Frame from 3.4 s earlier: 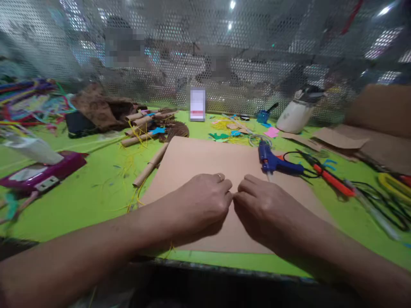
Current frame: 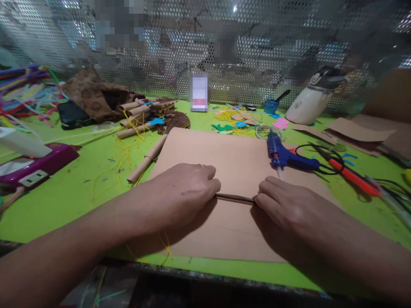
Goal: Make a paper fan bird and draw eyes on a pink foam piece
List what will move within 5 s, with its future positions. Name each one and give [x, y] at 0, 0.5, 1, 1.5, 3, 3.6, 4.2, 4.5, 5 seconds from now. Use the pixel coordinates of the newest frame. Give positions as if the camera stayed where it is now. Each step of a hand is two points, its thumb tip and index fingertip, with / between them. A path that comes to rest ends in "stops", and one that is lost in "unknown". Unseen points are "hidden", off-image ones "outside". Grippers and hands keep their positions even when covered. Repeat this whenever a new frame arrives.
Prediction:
folded brown paper strip: [234, 198] [238, 199] [236, 196] [242, 188] [246, 188] [247, 185] [246, 184] [247, 180] [251, 172]
left hand: [212, 195]/[205, 201] [214, 202]/[209, 209] [213, 194]/[209, 201] [214, 190]/[213, 198] [241, 194]/[243, 212] [240, 191]/[243, 212] [244, 192]/[232, 217] [247, 187]/[239, 210] [242, 185]/[242, 205]
right hand: [265, 213]/[266, 223] [263, 212]/[262, 219] [258, 205]/[259, 211] [257, 199]/[242, 176] [247, 193]/[247, 191] [247, 191]/[251, 180] [251, 182]/[257, 192] [259, 173]/[258, 190] [287, 141]/[269, 158]

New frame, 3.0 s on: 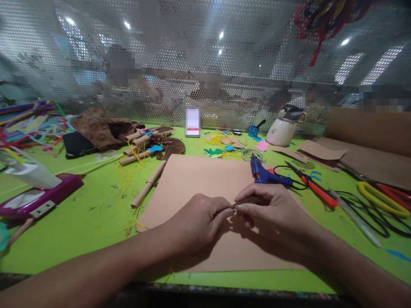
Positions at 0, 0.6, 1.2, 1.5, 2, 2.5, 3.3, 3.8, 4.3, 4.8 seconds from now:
folded brown paper strip: [234, 206] [235, 204] [234, 203] [234, 200] [237, 193] [234, 199] [231, 187] [236, 194] stops
left hand: [231, 212]/[234, 228] [230, 209]/[234, 228] [233, 210]/[225, 233] [235, 206]/[230, 226] [231, 204]/[232, 221] [233, 206]/[238, 219] [221, 183]/[225, 204] [225, 199]/[229, 206] [216, 204]/[224, 194] [221, 201]/[226, 193]
right hand: [235, 211]/[235, 209] [234, 209]/[238, 200] [237, 202]/[242, 209] [242, 194]/[242, 208] [260, 169]/[250, 181] [243, 192]/[248, 202] [259, 184]/[250, 187] [254, 190]/[248, 181] [253, 183]/[242, 186] [254, 182]/[243, 183]

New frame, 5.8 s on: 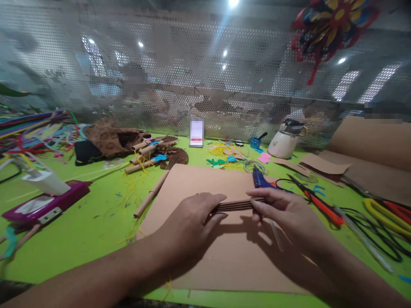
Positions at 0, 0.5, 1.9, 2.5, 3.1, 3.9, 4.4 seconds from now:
folded brown paper strip: [234, 206] [235, 207] [223, 213] [225, 214] [231, 214] [234, 212] [233, 210]
left hand: [223, 215]/[228, 204] [222, 215]/[223, 215] [213, 215]/[211, 218] [169, 173]/[169, 175] [161, 189]/[166, 193] [159, 190]/[159, 190] [154, 177]/[156, 183]
right hand: [252, 203]/[247, 197] [248, 200]/[244, 198] [236, 215]/[234, 220] [234, 218]/[234, 222] [241, 217]/[243, 224] [244, 215]/[249, 224] [243, 213]/[248, 221]

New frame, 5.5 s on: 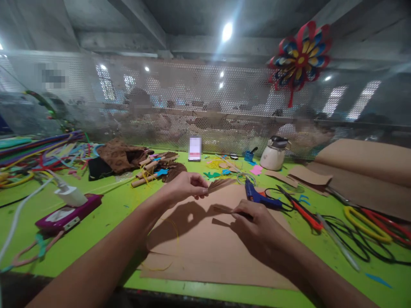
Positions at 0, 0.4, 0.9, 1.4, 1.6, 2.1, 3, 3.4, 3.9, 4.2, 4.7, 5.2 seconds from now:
folded brown paper strip: [225, 210] [224, 213] [225, 212] [222, 216] [221, 218] [220, 220] [247, 186] [253, 190] [258, 189] [261, 187] [256, 190] [246, 196]
pleated brown paper fan: [220, 185] [223, 197] [223, 200] [221, 197] [220, 195] [217, 197] [229, 196] [235, 203] [238, 207] [240, 206] [239, 208] [236, 200]
left hand: [211, 194]/[208, 191] [209, 203]/[212, 203] [207, 205]/[214, 208] unknown
right hand: [237, 219]/[238, 227] [235, 221]/[237, 229] [236, 217]/[233, 219] [234, 222]/[234, 231] [233, 222]/[236, 235] [231, 224]/[234, 235] [246, 197]/[248, 202] [242, 196]/[248, 207] [244, 196]/[248, 205] [246, 194]/[252, 207] [243, 198]/[248, 208] [234, 207]/[237, 218]

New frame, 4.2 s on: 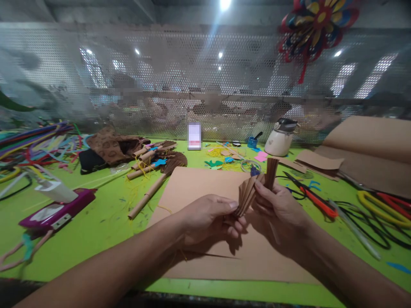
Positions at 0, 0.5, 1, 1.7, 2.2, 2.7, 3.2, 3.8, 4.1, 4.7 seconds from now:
folded brown paper strip: [271, 175] [265, 177] [254, 185] [256, 184] [256, 190] [260, 186] [258, 186] [252, 179] [249, 180] [237, 199]
pleated brown paper fan: [247, 196] [246, 198] [243, 190] [239, 197] [236, 204] [235, 200] [235, 198] [231, 189] [234, 192] [230, 191]
left hand: [240, 206]/[248, 222] [253, 221]/[251, 229] [250, 215]/[242, 221] [241, 217]/[233, 216] [227, 220]/[225, 218] [229, 212]/[231, 212] [229, 209]/[229, 211] [219, 199]/[219, 203] [219, 199]/[219, 206] [215, 197]/[216, 204]
right hand: [254, 183]/[261, 196] [250, 188]/[256, 198] [241, 198]/[244, 210] [242, 198]/[248, 205] [242, 206]/[237, 199] [241, 201]/[240, 198] [240, 199]/[237, 196] [252, 189]/[253, 193] [252, 193]/[251, 199] [246, 208]/[246, 215]

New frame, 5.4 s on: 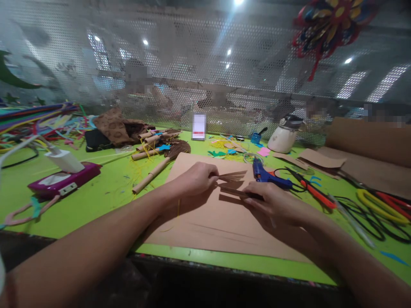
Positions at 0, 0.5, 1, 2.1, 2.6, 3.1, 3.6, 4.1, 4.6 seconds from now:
folded brown paper strip: [235, 188] [232, 191] [232, 192] [236, 189] [229, 187] [228, 186] [227, 188] [226, 191] [226, 192]
pleated brown paper fan: [232, 177] [232, 177] [230, 175] [239, 173] [211, 145] [178, 147] stops
left hand: [216, 180]/[217, 187] [214, 180]/[216, 188] [213, 180]/[215, 185] [225, 180]/[226, 185] [196, 153]/[197, 155] [168, 156]/[168, 159] stops

